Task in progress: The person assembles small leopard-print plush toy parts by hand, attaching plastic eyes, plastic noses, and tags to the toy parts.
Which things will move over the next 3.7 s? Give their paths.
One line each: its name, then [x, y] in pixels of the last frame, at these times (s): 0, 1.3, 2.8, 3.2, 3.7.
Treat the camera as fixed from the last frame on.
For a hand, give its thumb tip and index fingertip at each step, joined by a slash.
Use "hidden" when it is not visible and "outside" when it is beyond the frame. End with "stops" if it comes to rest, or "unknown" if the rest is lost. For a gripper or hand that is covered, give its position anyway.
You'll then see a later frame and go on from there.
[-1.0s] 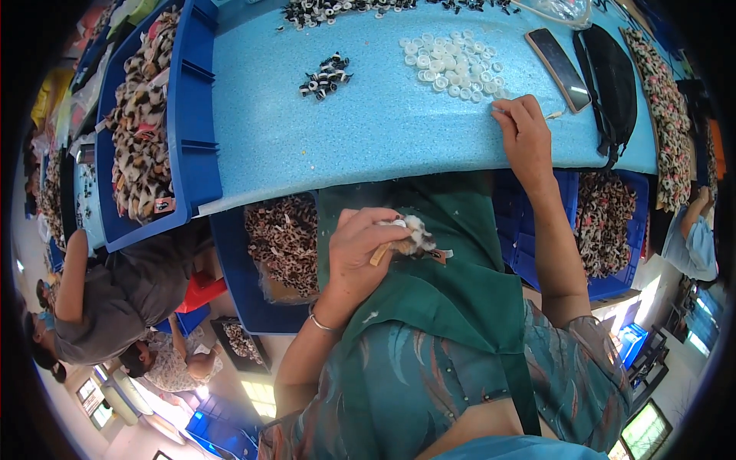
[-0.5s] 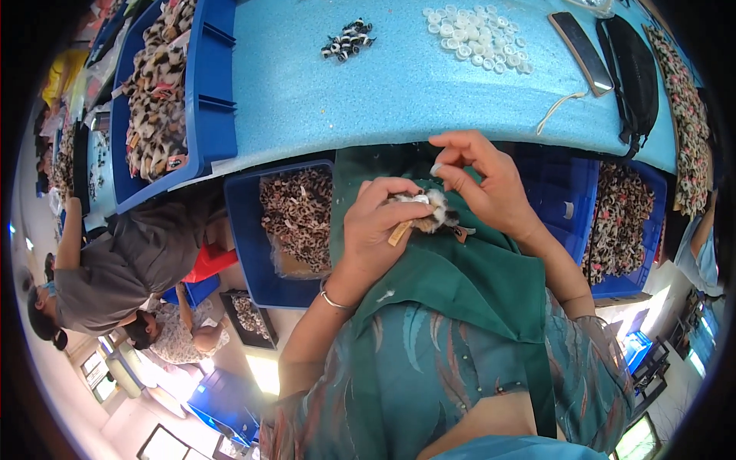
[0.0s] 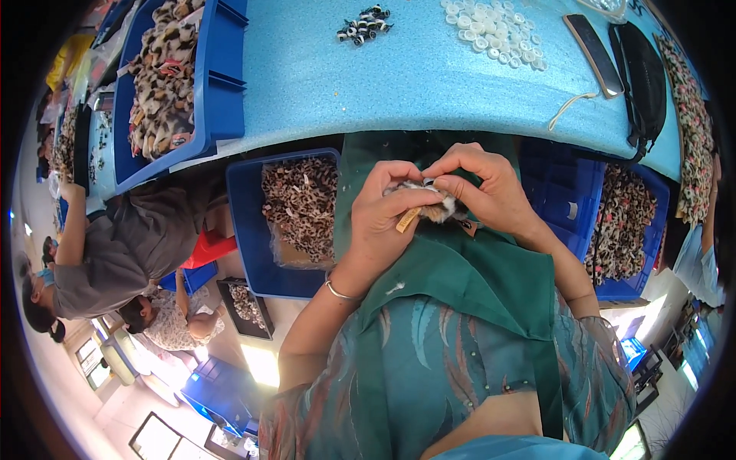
leopard-print plush toy part: [430, 202] [416, 188] [405, 175] [395, 178] [329, 212]
left hand: [423, 202]/[441, 192] [408, 194]/[401, 175] [378, 158]/[399, 155] [368, 167]/[391, 167] [310, 211]/[309, 207]
right hand: [442, 181]/[433, 174] [417, 187]/[416, 167] [422, 181]/[424, 158] [410, 184]/[405, 156] [372, 175]/[369, 170]

